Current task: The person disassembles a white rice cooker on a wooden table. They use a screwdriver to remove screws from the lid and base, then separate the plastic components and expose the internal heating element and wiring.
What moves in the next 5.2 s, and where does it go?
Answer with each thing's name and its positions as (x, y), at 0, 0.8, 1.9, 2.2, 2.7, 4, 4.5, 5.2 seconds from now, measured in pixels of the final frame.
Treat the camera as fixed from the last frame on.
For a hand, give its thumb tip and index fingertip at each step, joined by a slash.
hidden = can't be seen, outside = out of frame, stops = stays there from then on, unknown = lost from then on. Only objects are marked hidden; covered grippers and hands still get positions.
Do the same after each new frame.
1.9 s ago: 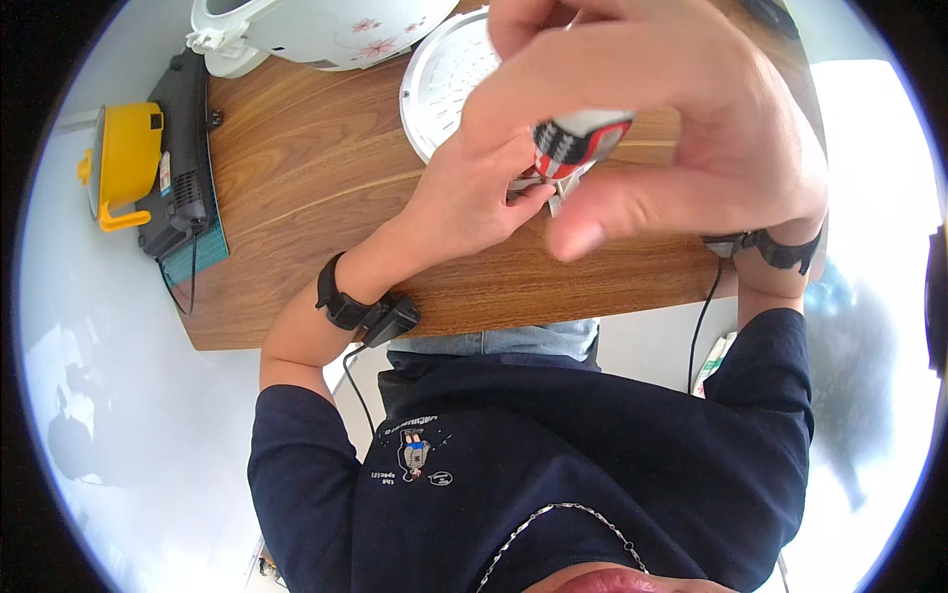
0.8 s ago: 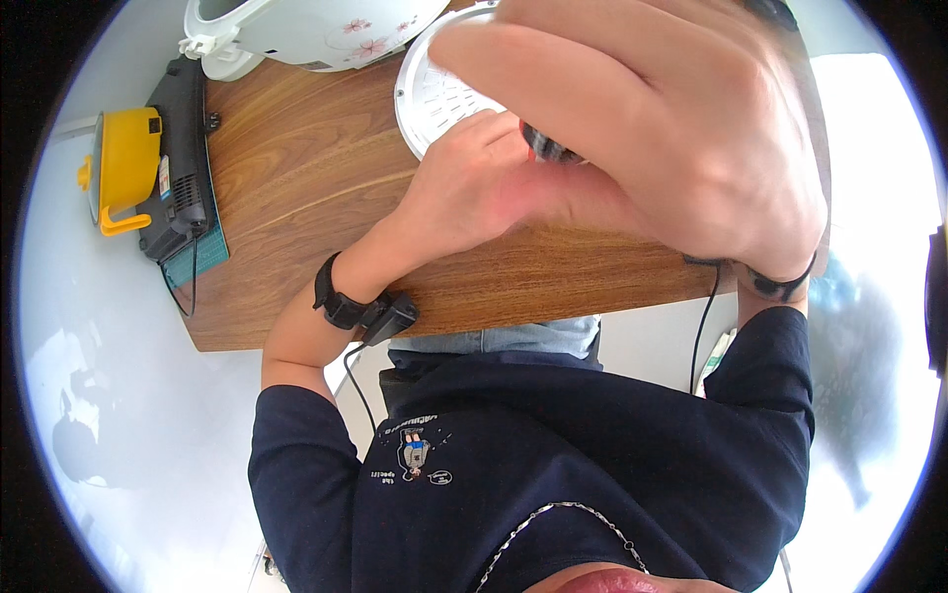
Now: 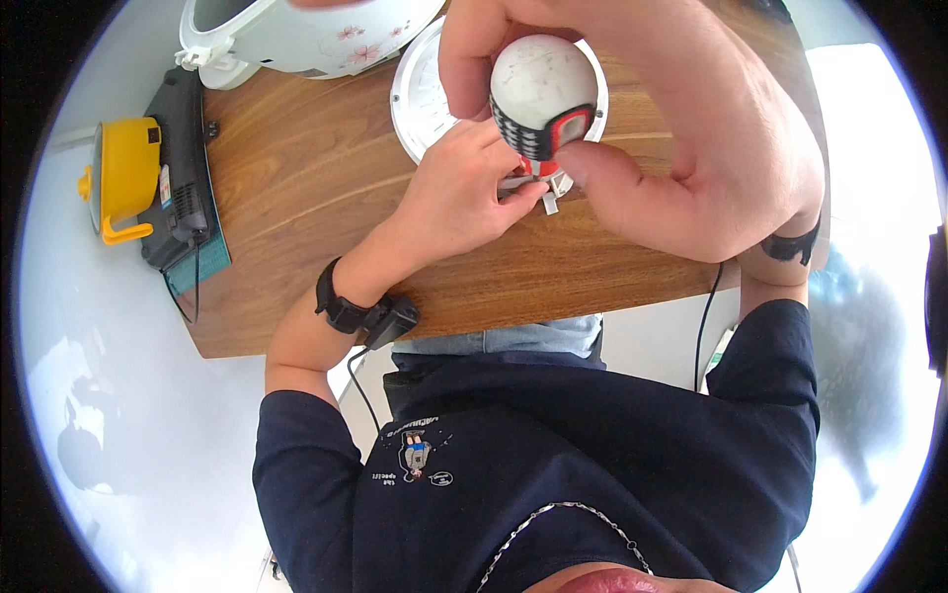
stars-and-stripes screwdriver: (542, 126) (601, 77) (629, 55) (623, 61) (606, 65) (610, 62) (646, 8) (641, 18)
round metal inner lid plate: (498, 98) (498, 98) (498, 98) (498, 98) (498, 98) (498, 98) (498, 98) (479, 82)
left hand: (540, 191)/(526, 175) (539, 189)/(539, 175) (508, 202)/(515, 190) (508, 201)/(516, 188) (521, 189)/(525, 178) (518, 188)/(523, 173) (540, 193)/(537, 179) (523, 171)/(527, 157)
right hand: (539, 147)/(485, 81) (566, 16)/outside outside outside outside outside unknown

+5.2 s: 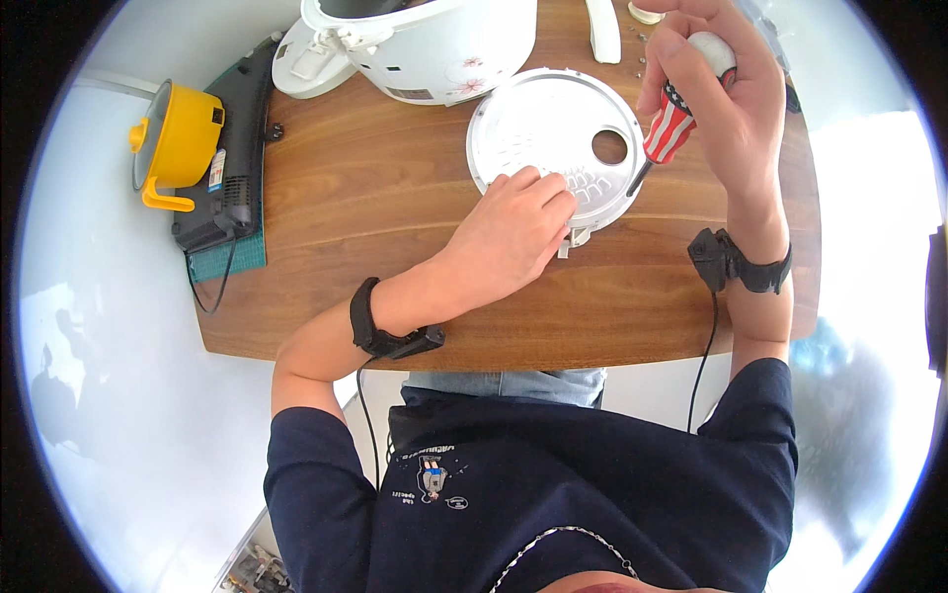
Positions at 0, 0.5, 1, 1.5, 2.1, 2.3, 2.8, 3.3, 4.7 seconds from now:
stars-and-stripes screwdriver: (675, 119) (692, 125) (587, 123) (586, 101) (554, 128) (549, 132) (517, 144) (472, 122) (455, 123)
round metal inner lid plate: (555, 151) (560, 135) (526, 147) (507, 117) (492, 116) stops
left hand: (558, 230)/(564, 218) (541, 200)/(544, 192) (483, 200)/(486, 193) (466, 167)/(466, 160) (524, 199)/(526, 173) (533, 194)/(530, 175) (539, 187)/(530, 179) (533, 189)/(524, 176) (531, 181)/(523, 171)
right hand: (667, 31)/(647, 7) (696, 42)/(673, 13) (599, 30)/(585, 3) (607, 19)/outside (560, 58)/(550, 48) (556, 63)/(546, 54) (496, 145)/(478, 99) (519, 220)/outside (576, 69)/(490, 85)

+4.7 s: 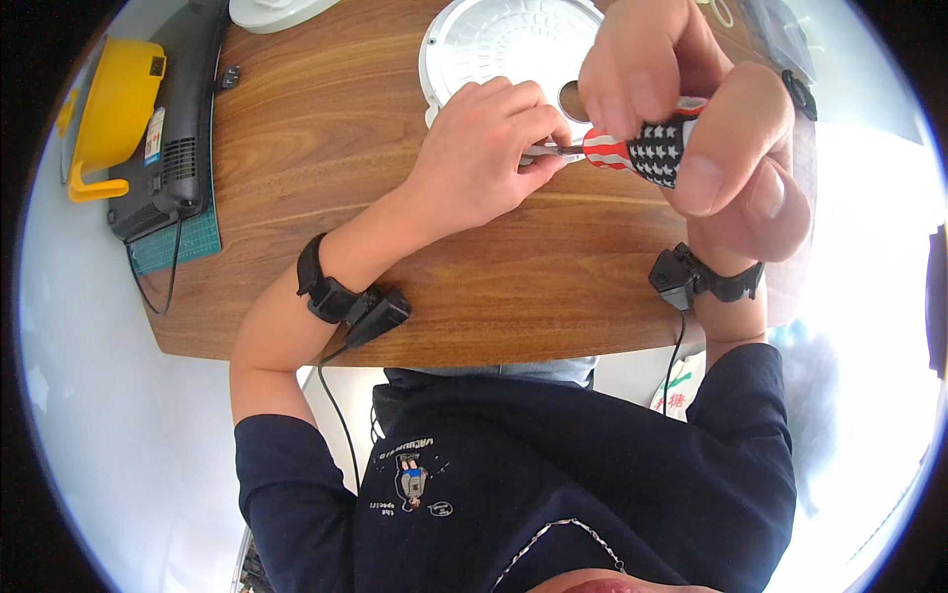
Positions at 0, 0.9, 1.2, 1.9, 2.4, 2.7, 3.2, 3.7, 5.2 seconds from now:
stars-and-stripes screwdriver: (643, 147) (644, 172) (666, 108) (680, 113) (679, 129) (662, 89) (711, 127) (716, 152) (711, 112)
left hand: (559, 156)/(556, 145) (559, 158)/(552, 145) (554, 154)/(549, 142) (551, 157)/(532, 140) (549, 151)/(538, 122) (534, 151)/(524, 130) (538, 158)/(540, 129) (541, 155)/(532, 128) (541, 142)/(529, 111)
right hand: (848, 218)/(762, 158) (845, 256)/(725, 193) (738, 125)/(693, 21) (691, 150)/(666, 32) (680, 189)/(658, 51) (649, 160)/(627, 5) (748, 187)/outside (749, 248)/outside (733, 166)/(675, 26)

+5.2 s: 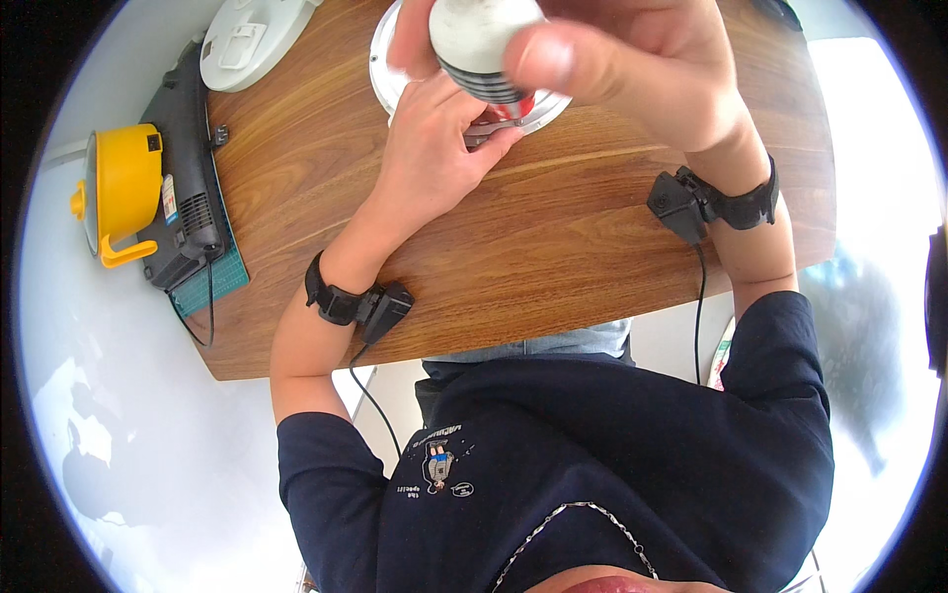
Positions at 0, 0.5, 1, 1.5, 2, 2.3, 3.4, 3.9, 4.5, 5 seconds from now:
stars-and-stripes screwdriver: (495, 71) (501, 65) (511, 67) (486, 55) (480, 31) (494, 45) hidden hidden (756, 18) (378, 4)
left hand: (515, 133)/(498, 108) (515, 137)/(493, 121) (518, 139)/(496, 118) (516, 134)/(496, 116) (513, 127)/(494, 116) (507, 122)/(493, 110) outside outside (417, 63)/(417, 52) (427, 121)/(426, 101)
right hand: (551, 102)/(428, 29) (555, 127)/(431, 18) (556, 100)/(409, 16) (524, 80)/outside (481, 45)/outside outside unknown

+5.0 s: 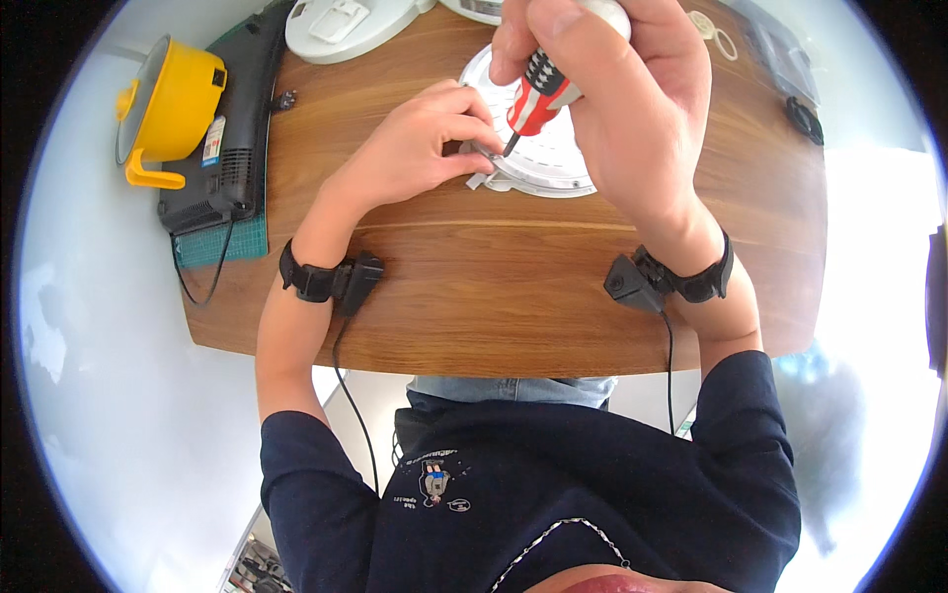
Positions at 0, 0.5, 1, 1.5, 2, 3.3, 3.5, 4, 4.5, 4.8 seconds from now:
stars-and-stripes screwdriver: (545, 86) (490, 107) (490, 114) (480, 114) (461, 108) (466, 116) (464, 122) (464, 112) (472, 111) (530, 94)
right hand: (546, 13)/outside (496, 52)/(462, 34) (498, 73)/(456, 49) (487, 126)/(478, 45) (428, 139)/(422, 56) (459, 163)/(416, 69) (478, 175)/(416, 64) (464, 150)/(400, 33) (506, 84)/(427, 43) (603, 44)/outside

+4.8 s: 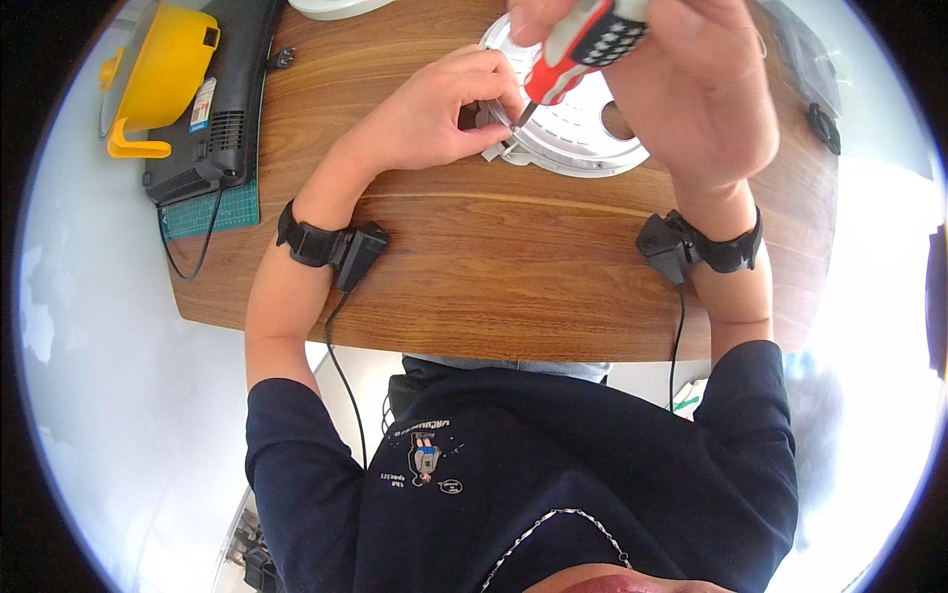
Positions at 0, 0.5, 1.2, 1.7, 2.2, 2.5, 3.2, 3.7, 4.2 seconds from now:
stars-and-stripes screwdriver: (581, 49) (605, 117) (615, 152) stops
left hand: (504, 128)/(512, 112) (493, 134)/(492, 129) (486, 141)/(489, 131) (486, 141)/(489, 128) (486, 145)/(487, 134) (470, 145)/(481, 134) (474, 148)/(483, 137) (485, 142)/(481, 131) (486, 131)/(483, 120)
right hand: (680, 8)/outside (628, 3)/outside (537, 159)/(551, 145) (525, 165)/(544, 145) (526, 162)/(543, 145) (534, 166)/(541, 148) stops

